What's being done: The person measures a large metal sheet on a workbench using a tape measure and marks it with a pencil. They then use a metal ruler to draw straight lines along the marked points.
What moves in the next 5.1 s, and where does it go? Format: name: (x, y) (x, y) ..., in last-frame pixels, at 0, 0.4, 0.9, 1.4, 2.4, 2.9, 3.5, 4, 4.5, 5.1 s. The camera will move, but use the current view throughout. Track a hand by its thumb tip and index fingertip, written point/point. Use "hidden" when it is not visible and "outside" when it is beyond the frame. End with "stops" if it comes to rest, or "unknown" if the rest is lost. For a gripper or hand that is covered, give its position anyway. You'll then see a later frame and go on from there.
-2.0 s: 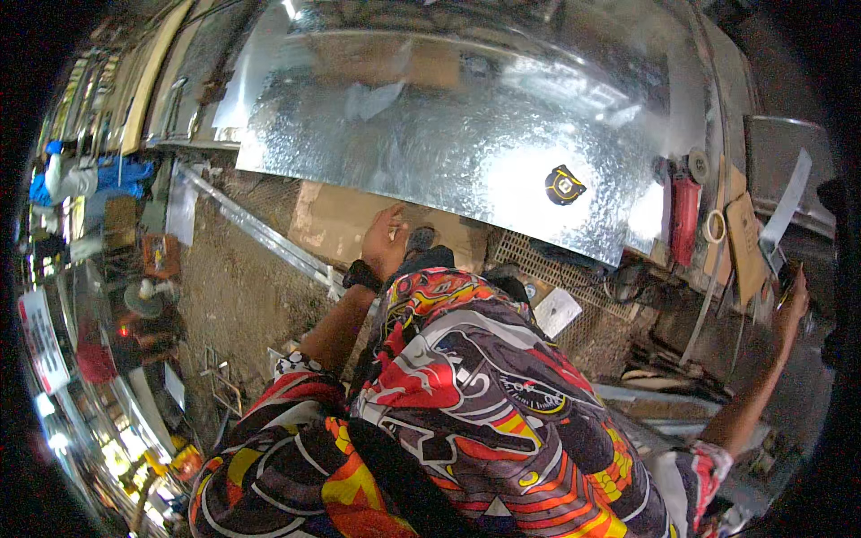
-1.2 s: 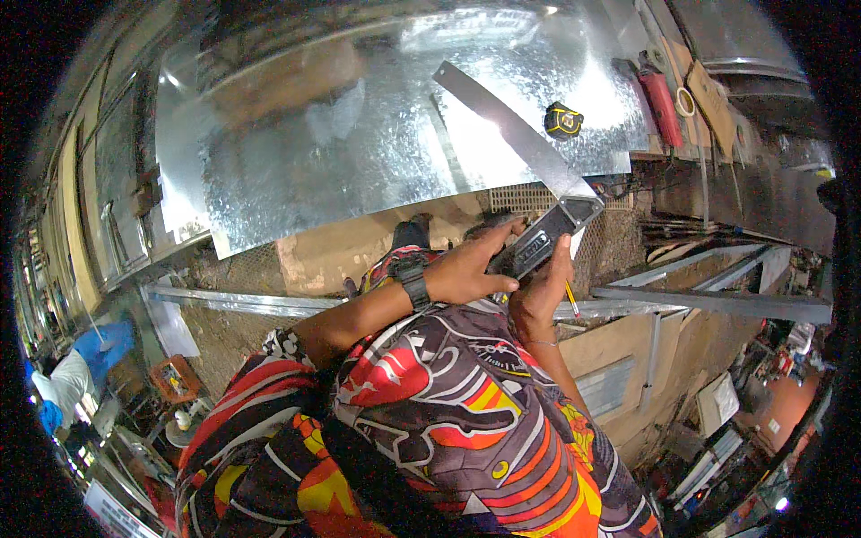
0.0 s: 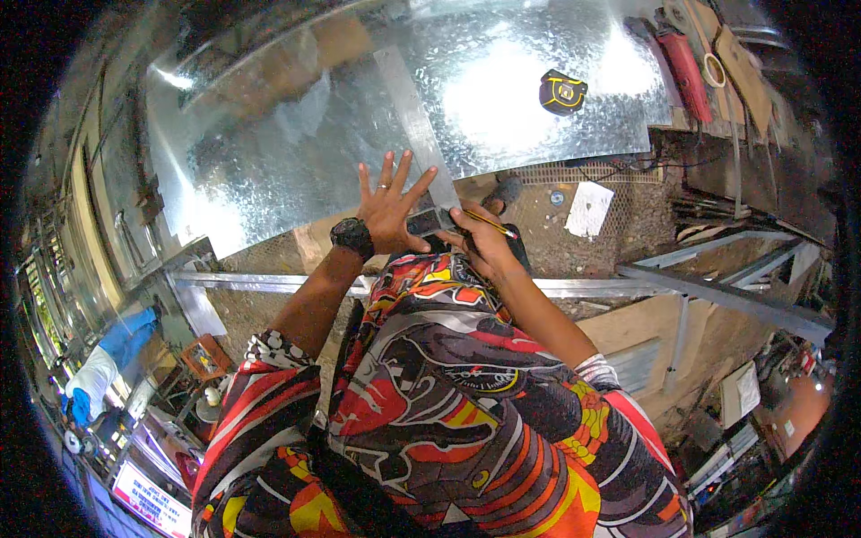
steel try square with black handle: (421, 145) (417, 137) (419, 136) (426, 131) (408, 136) (408, 140) (410, 132) (432, 141) (419, 153) (404, 139)
yellow pencil: (487, 222) (471, 206) (459, 211) (528, 229) (575, 150) (492, 107) (495, 97) (516, 107) (500, 113) (497, 266)
left hand: (424, 246)/(433, 169) (408, 222)/(423, 163) (407, 215)/(421, 153) (407, 207)/(422, 150) (401, 206)/(406, 147) (404, 215)/(408, 154) (403, 221)/(408, 169) (415, 244)/(432, 192) (408, 244)/(417, 200) (407, 229)/(407, 185)
right hand: (456, 209)/(449, 204) (441, 199)/(438, 197) (425, 198)/(427, 195) (508, 204)/(503, 199) (575, 131)/(548, 129) (506, 78)/(462, 97) (522, 71)/(465, 83) (546, 84)/(485, 95) (536, 89)/(473, 102) (466, 258)/(487, 245)

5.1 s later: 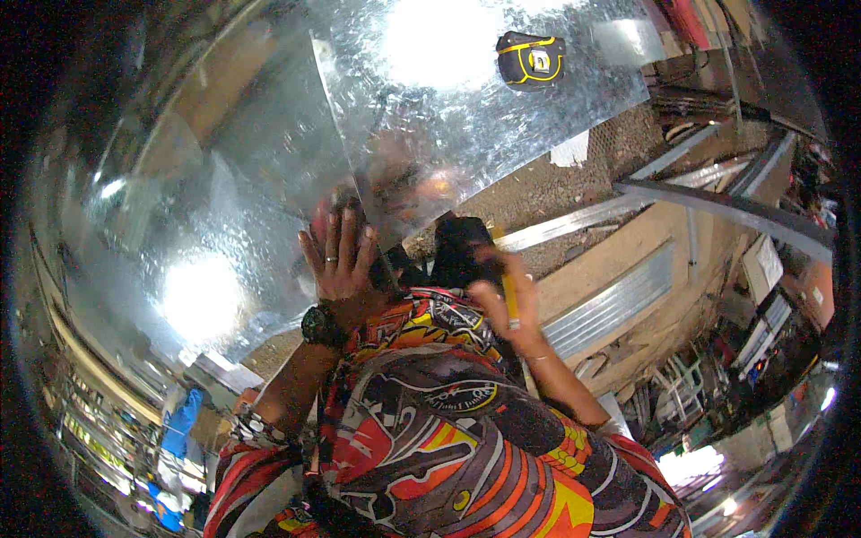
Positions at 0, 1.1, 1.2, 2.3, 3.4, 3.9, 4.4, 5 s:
steel try square with black handle: (347, 168) (406, 147) (408, 146) (406, 135) stops
yellow pencil: (507, 280) (505, 241) (508, 242) (501, 226) (499, 227) (521, 232) (501, 230) (501, 230)
left hand: (393, 268)/(373, 228) (453, 250)/(426, 166) (453, 249)/(427, 167) (442, 239)/(427, 155) (444, 236)/(428, 154) (437, 232)/(429, 154) stops
right hand: (471, 285)/(488, 255) (470, 215)/(457, 223) (472, 215)/(458, 221) (472, 201)/(453, 205) (471, 199)/(459, 208) (509, 215)/(504, 199) (496, 227)/(487, 205) (496, 226)/(487, 205)

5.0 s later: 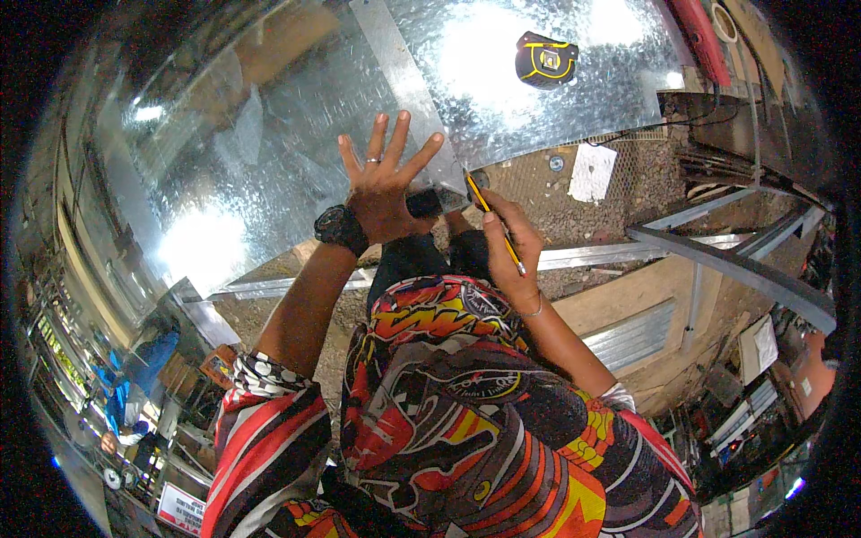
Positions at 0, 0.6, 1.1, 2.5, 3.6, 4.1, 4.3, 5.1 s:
steel try square with black handle: (422, 114) (421, 114) (421, 112) (528, 115) outside outside stops
black and yellow tape measure: (546, 61) (546, 61) (546, 61) (546, 61) (538, 83) (518, 205) (420, 253) (327, 297)
yellow pencil: (495, 222) (486, 207) (492, 209) (599, 212) (607, 63) (587, 148) (470, 212) (352, 258)
left hand: (430, 219)/(441, 138) (430, 220)/(442, 140) (430, 217)/(443, 139) (352, 235)/(319, 194) (544, 109)/(526, 69) (518, 169)/(501, 137) (449, 206)/(428, 176) (352, 263)/(339, 240)
right hand: (491, 217)/(486, 196) (484, 204)/(475, 185) (485, 202)/(475, 182) (566, 178)/(567, 164) (591, 49)/(592, 32) (540, 170)/(530, 135) (456, 239)/(429, 189) (361, 293)/(323, 252)

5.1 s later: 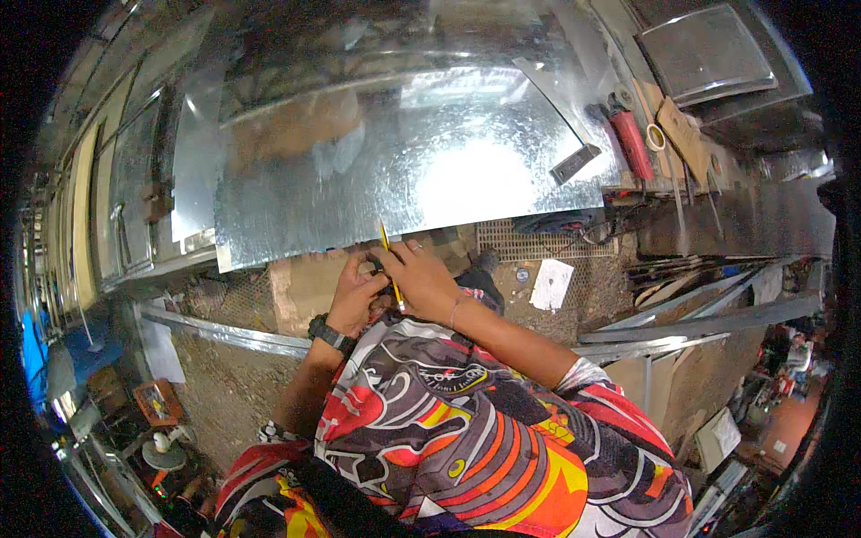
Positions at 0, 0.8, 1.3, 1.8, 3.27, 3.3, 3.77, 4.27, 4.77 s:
black and yellow tape measure: (379, 269) (502, 216) (485, 223) (483, 220) (480, 224) (480, 224) (482, 224) (483, 215) (528, 205)
yellow pencil: (390, 264) (519, 208) (493, 202) (492, 204) (490, 209) (490, 209) (492, 209) (494, 209) (530, 200)
left hand: (383, 274)/(376, 257) (250, 251)/(240, 257) (261, 240)/(262, 242) (252, 244)/(257, 247) (253, 247)/(257, 248) (253, 246)/(257, 247) (254, 247)/(258, 249) (242, 264)/(246, 263) (217, 267)/(224, 271)
right hand: (385, 298)/(373, 251) (513, 219)/(509, 206) (495, 225)/(487, 209) (488, 224)/(484, 207) (486, 226)/(481, 210) (486, 226)/(481, 210) (490, 226)/(485, 211) (499, 229)/(492, 208) (528, 219)/(518, 199)

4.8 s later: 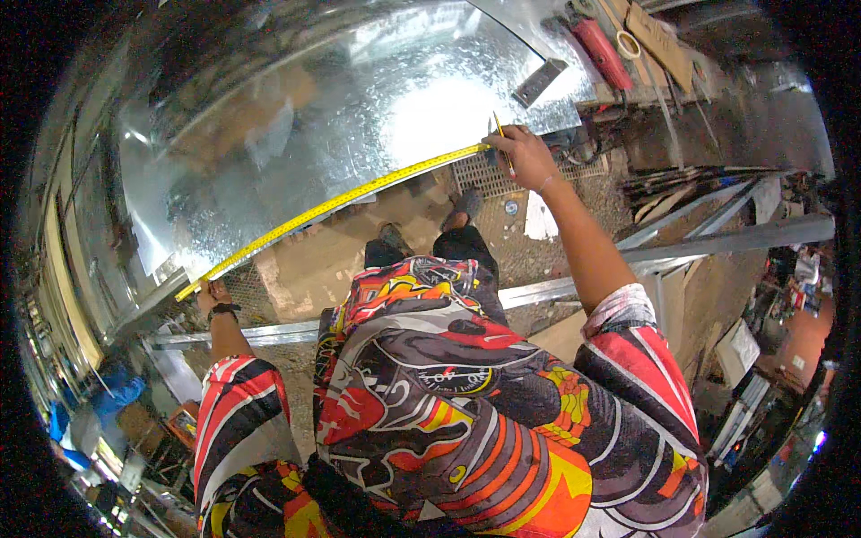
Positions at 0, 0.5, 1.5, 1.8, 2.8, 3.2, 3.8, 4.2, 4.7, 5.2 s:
black and yellow tape measure: (499, 145) (482, 155) (472, 162) (472, 159) (475, 156) (477, 154) (476, 152) (477, 149) stops
yellow pencil: (502, 139) (488, 147) (484, 140) (484, 141) (486, 136) (488, 135) (488, 130) (488, 126) stops
left hand: (195, 279)/(203, 281) (189, 294)/(194, 295) (193, 298)/(198, 295) (188, 296)/(194, 296) (191, 292)/(198, 302) (193, 283)/(201, 285) (198, 288)/(204, 294) (198, 288)/(204, 294) (199, 286)/(206, 291) (202, 281)/(211, 284)
right hand: (502, 159)/(488, 140) (491, 173)/(474, 152) (473, 161)/(476, 153) (468, 163)/(474, 155) (469, 159)/(476, 151) (484, 163)/(480, 151) (481, 154)/(478, 147) (479, 152)/(476, 145) (486, 163)/(483, 145) (488, 157)/(481, 142)

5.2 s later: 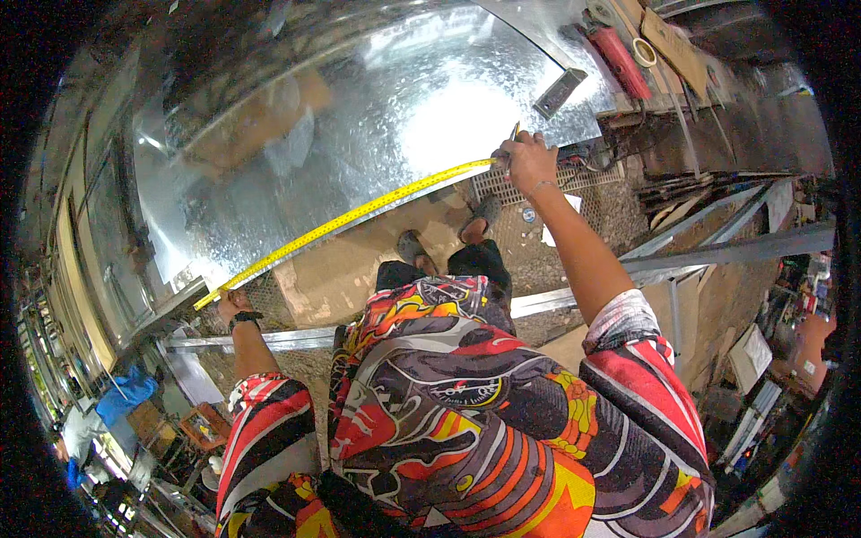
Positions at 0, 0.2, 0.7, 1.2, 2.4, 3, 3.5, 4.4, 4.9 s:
black and yellow tape measure: (503, 159) (507, 160) (551, 170) (577, 145) (574, 149) (578, 153) (577, 146) (580, 151) (584, 149)
left hand: (220, 287)/(228, 290) (220, 283)/(229, 289) (254, 263)/(259, 263) (255, 253)/(263, 252) (257, 261)/(263, 261) stops
right hand: (510, 170)/(503, 155) (512, 168)/(508, 155) (554, 168)/(556, 156) (564, 149)/(570, 139) (564, 153)/(573, 140) (560, 154)/(568, 145) (564, 149)/(574, 143) (565, 154)/(576, 145) (571, 154)/(583, 147)

